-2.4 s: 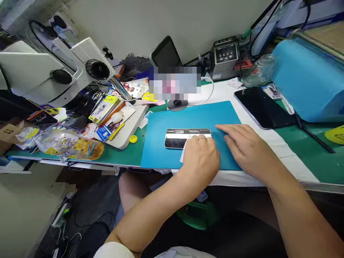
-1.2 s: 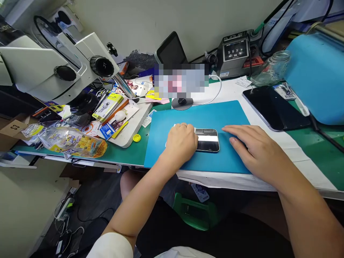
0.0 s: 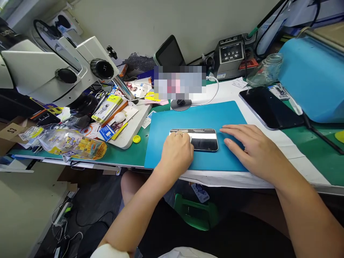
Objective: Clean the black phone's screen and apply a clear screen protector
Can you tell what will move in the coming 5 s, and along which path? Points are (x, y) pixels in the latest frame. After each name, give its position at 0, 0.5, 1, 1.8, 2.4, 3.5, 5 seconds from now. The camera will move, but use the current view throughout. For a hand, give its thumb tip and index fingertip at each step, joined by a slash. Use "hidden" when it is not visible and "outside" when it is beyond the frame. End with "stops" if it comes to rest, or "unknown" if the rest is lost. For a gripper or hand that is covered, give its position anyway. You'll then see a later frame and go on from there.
white cleaning wipe: hidden (186, 147) (179, 138) (178, 142) hidden (162, 133) hidden
left hand: (187, 138)/(186, 143) (214, 138)/(211, 139) (200, 134)/(200, 135) (201, 138)/(199, 139) (182, 135)/(181, 138) (179, 137)/(178, 140) (184, 135)/(184, 138)

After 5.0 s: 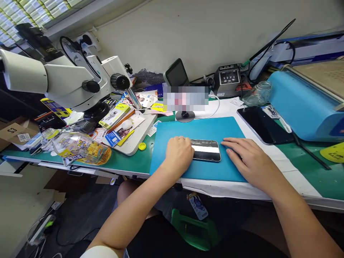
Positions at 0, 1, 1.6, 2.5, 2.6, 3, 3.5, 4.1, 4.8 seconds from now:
white cleaning wipe: hidden (196, 149) hidden hidden hidden (194, 159) (198, 162) (202, 166) (187, 151)
left hand: (188, 145)/(187, 148) (221, 153)/(217, 151) (186, 145)/(186, 148) (201, 150)/(198, 152) (205, 146)/(202, 146) (191, 144)/(188, 147) (194, 139)/(190, 142) (197, 146)/(194, 149) (182, 139)/(180, 143)

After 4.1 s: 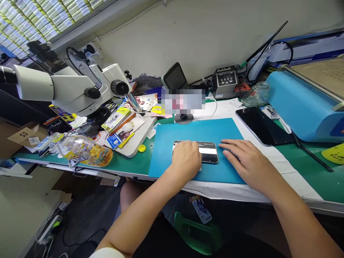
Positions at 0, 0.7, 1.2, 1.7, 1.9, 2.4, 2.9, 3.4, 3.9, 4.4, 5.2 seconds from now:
white cleaning wipe: (200, 168) (185, 153) (178, 157) (178, 155) (177, 147) (174, 142) (174, 143) (185, 142) (193, 142) (196, 141) (205, 142)
left hand: (194, 147)/(192, 150) (180, 141)/(179, 145) (175, 144)/(174, 149) (175, 143)/(174, 147) (174, 147)/(174, 151) (178, 149)/(179, 142) (180, 152)/(179, 143) (202, 156)/(195, 142) (210, 160)/(200, 142) (214, 162)/(204, 143) (223, 162)/(216, 144)
right hand: (224, 152)/(217, 146) (223, 152)/(217, 145) (224, 152)/(217, 145) (224, 152)/(216, 145) (224, 152)/(216, 145) (223, 153)/(215, 145) (217, 158)/(213, 142) (216, 159)/(212, 144) (217, 158)/(213, 144) (217, 158)/(213, 145) (223, 152)/(214, 143)

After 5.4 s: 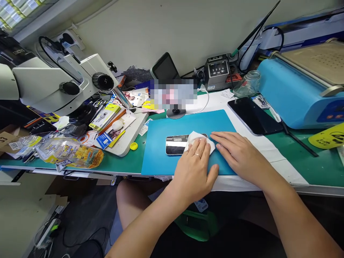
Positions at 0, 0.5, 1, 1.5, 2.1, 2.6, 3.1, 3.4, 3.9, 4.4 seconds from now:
white cleaning wipe: (199, 141) (200, 144) (194, 145) (182, 141) (167, 137) (173, 136) (169, 136) (169, 146) (187, 133) (200, 146)
left hand: (218, 162)/(210, 142) (220, 166)/(210, 143) (219, 169)/(202, 143) (198, 162)/(190, 141) (180, 153)/(174, 137) (185, 154)/(181, 137) (186, 153)/(178, 136) (182, 167)/(177, 147) (213, 159)/(201, 136) (194, 142)/(201, 137)

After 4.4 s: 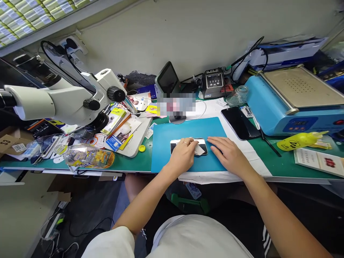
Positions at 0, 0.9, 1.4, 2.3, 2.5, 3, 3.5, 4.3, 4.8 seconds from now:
white cleaning wipe: (198, 150) (202, 150) (201, 151) (190, 145) (175, 147) (174, 148) (175, 146) (190, 150) (196, 152)
left hand: (194, 147)/(199, 142) (216, 166)/(206, 145) (212, 163)/(204, 146) (200, 152)/(192, 139) (185, 158)/(179, 144) (186, 159)/(178, 144) (188, 157)/(180, 142) (206, 166)/(195, 146) (213, 169)/(203, 148)

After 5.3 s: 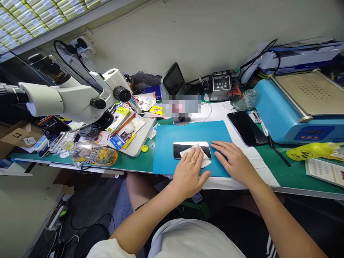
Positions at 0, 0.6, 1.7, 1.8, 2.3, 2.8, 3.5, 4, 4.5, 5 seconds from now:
white cleaning wipe: (197, 155) (180, 147) (197, 152) (187, 151) (200, 152) (180, 149) (181, 145) (180, 143) (178, 146) (183, 144)
left hand: (209, 169)/(202, 150) (192, 159)/(184, 143) (212, 171)/(203, 149) (201, 166)/(194, 146) (222, 175)/(208, 149) (196, 165)/(185, 145) (197, 160)/(187, 142) (193, 154)/(186, 140) (193, 158)/(184, 143) (200, 158)/(188, 141)

